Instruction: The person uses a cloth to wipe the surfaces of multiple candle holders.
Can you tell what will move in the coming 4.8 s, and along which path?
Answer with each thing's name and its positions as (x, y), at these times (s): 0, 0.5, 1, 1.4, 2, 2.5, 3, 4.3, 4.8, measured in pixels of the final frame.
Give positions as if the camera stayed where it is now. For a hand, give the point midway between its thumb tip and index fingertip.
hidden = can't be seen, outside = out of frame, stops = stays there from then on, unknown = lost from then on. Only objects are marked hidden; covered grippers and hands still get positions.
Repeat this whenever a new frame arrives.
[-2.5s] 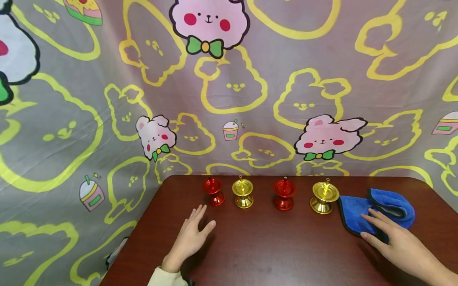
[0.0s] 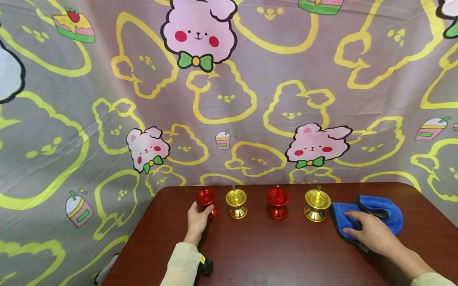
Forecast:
red metallic candle holder: (208, 202) (208, 202) (207, 203) (205, 206) (219, 219) (244, 229) (265, 236) (271, 242) (271, 243)
blue and gray cloth: (367, 218) (367, 219) (367, 219) (369, 222) (366, 235) (344, 238) (327, 241) (296, 250) (295, 254)
left hand: (209, 203) (209, 203) (208, 204) (206, 207) (222, 219) (247, 229) (269, 237) (278, 243) (277, 242)
right hand: (343, 224) (344, 223) (345, 223) (350, 225) (348, 232) (333, 225) (318, 221) (288, 230) (288, 240)

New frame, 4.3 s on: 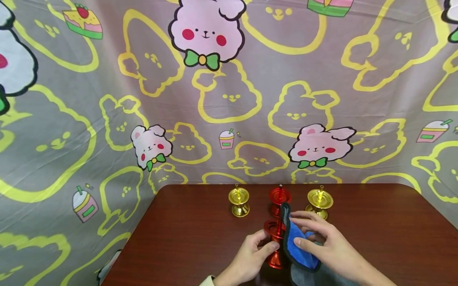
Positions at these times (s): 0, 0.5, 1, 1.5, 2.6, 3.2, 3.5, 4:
red metallic candle holder: (276, 240) (275, 241) (277, 242) (280, 244) (290, 243) (288, 248) (287, 248) (284, 247)
blue and gray cloth: (301, 248) (300, 251) (301, 252) (304, 252) (311, 249) (308, 253) (306, 253) (302, 253)
left hand: (282, 241) (281, 240) (283, 243) (287, 245) (286, 250) (293, 259) (292, 263) (290, 259)
right hand: (292, 229) (293, 238) (291, 239) (289, 239) (300, 230) (298, 237) (296, 240) (291, 240)

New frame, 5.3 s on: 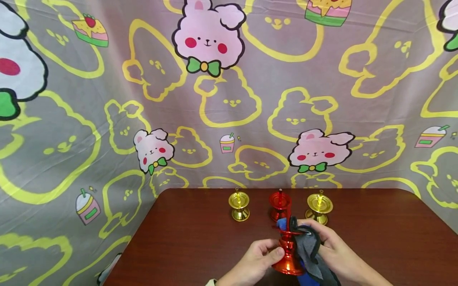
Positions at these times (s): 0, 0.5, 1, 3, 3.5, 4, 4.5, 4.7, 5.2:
red metallic candle holder: (288, 246) (286, 251) (285, 251) (287, 253) (285, 254) (284, 251) (278, 243) (277, 242) (288, 246)
blue and gray cloth: (309, 253) (307, 256) (306, 258) (307, 257) (305, 258) (303, 258) (292, 256) (291, 255) (308, 255)
left hand: (288, 250) (290, 256) (290, 257) (290, 261) (290, 262) (287, 259) (276, 253) (277, 252) (280, 249)
right hand: (296, 233) (296, 239) (296, 240) (297, 241) (295, 241) (292, 242) (287, 240) (287, 240) (297, 235)

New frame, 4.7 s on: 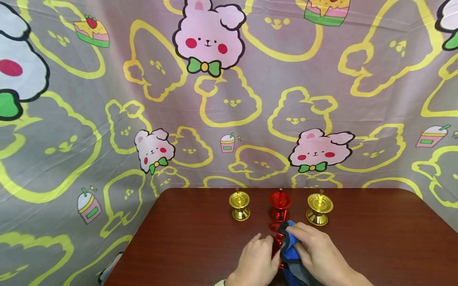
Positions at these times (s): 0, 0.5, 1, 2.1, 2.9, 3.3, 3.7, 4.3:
red metallic candle holder: (277, 241) (289, 245) (291, 250) (286, 244) (281, 242) (281, 241) (288, 240) (287, 245)
blue and gray cloth: (291, 254) (309, 253) (310, 255) (304, 253) (297, 255) (294, 255) (305, 251) (305, 253)
left hand: (277, 251) (280, 248) (287, 252) (287, 248) (283, 251) (280, 245) (285, 244) (289, 250)
right hand: (288, 239) (297, 234) (298, 239) (294, 236) (292, 237) (290, 237) (295, 230) (294, 235)

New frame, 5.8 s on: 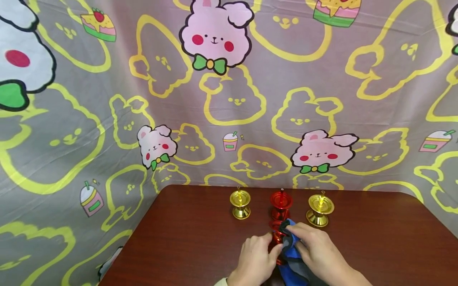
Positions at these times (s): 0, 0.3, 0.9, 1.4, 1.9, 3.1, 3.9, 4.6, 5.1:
red metallic candle holder: (278, 239) (278, 237) (287, 248) (284, 251) (283, 248) (276, 242) (276, 243) (278, 250) (278, 253)
blue and gray cloth: (293, 254) (291, 254) (306, 254) (305, 254) (302, 256) (290, 258) (302, 247) (302, 253) (300, 255)
left hand: (280, 247) (275, 244) (287, 253) (287, 254) (287, 255) (273, 251) (276, 255) (282, 255) (283, 261)
right hand: (290, 237) (289, 236) (295, 236) (293, 240) (293, 239) (284, 249) (300, 222) (292, 234) (288, 239)

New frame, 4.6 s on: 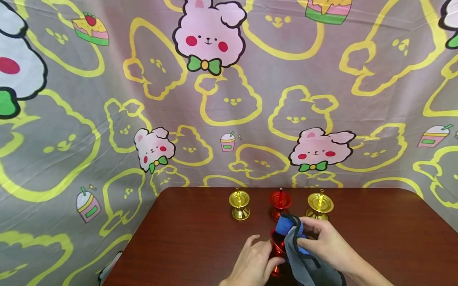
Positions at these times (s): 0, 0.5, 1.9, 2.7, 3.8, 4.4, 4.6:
red metallic candle holder: (277, 250) (277, 253) (266, 235) (269, 226) (279, 230) stops
blue and gray cloth: (301, 253) (299, 255) (303, 239) (306, 253) (293, 256) stops
left hand: (281, 255) (282, 260) (269, 245) (271, 224) (279, 230) (276, 234) (277, 234)
right hand: (291, 233) (286, 239) (314, 209) (308, 231) (287, 235) stops

